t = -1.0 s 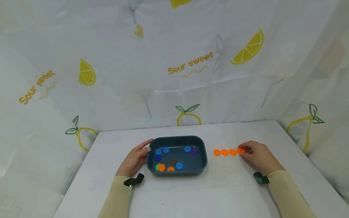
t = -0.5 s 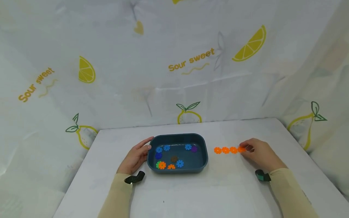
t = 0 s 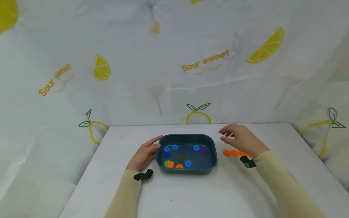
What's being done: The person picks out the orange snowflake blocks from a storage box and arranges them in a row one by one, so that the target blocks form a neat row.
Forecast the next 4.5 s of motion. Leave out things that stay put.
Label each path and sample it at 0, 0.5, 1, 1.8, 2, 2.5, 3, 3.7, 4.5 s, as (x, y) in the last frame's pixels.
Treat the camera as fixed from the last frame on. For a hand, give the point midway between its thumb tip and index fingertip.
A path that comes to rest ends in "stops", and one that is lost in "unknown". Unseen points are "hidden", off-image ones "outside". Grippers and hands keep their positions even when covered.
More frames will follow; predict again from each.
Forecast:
orange snowflake block: (170, 164) (170, 164) (170, 164) (169, 163) (170, 161) (172, 151) (187, 142) (222, 138) (257, 146)
right hand: (225, 138) (176, 148) (171, 163) (171, 163) (170, 162) (173, 154) (189, 144) (226, 139) (262, 149)

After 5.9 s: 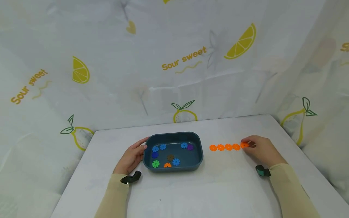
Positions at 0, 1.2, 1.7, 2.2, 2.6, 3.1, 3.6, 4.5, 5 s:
right hand: (247, 147) (247, 146) (247, 146) (247, 146) (247, 146) (228, 137) (174, 146) (166, 165) (165, 164)

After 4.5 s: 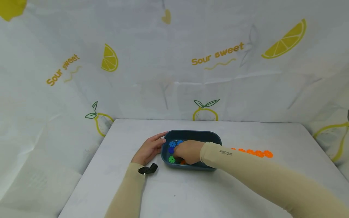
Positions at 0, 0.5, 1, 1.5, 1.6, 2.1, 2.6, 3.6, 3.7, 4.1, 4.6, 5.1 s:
orange snowflake block: (183, 162) (182, 162) (181, 161) (180, 157) (180, 156) (183, 149) (201, 141) (254, 143) (258, 144) (269, 149) (276, 151) (276, 152)
right hand: (184, 164) (183, 162) (183, 160) (182, 160) (182, 159) (186, 151) (205, 142) (260, 144) (265, 145) (275, 151) (282, 152) (281, 154)

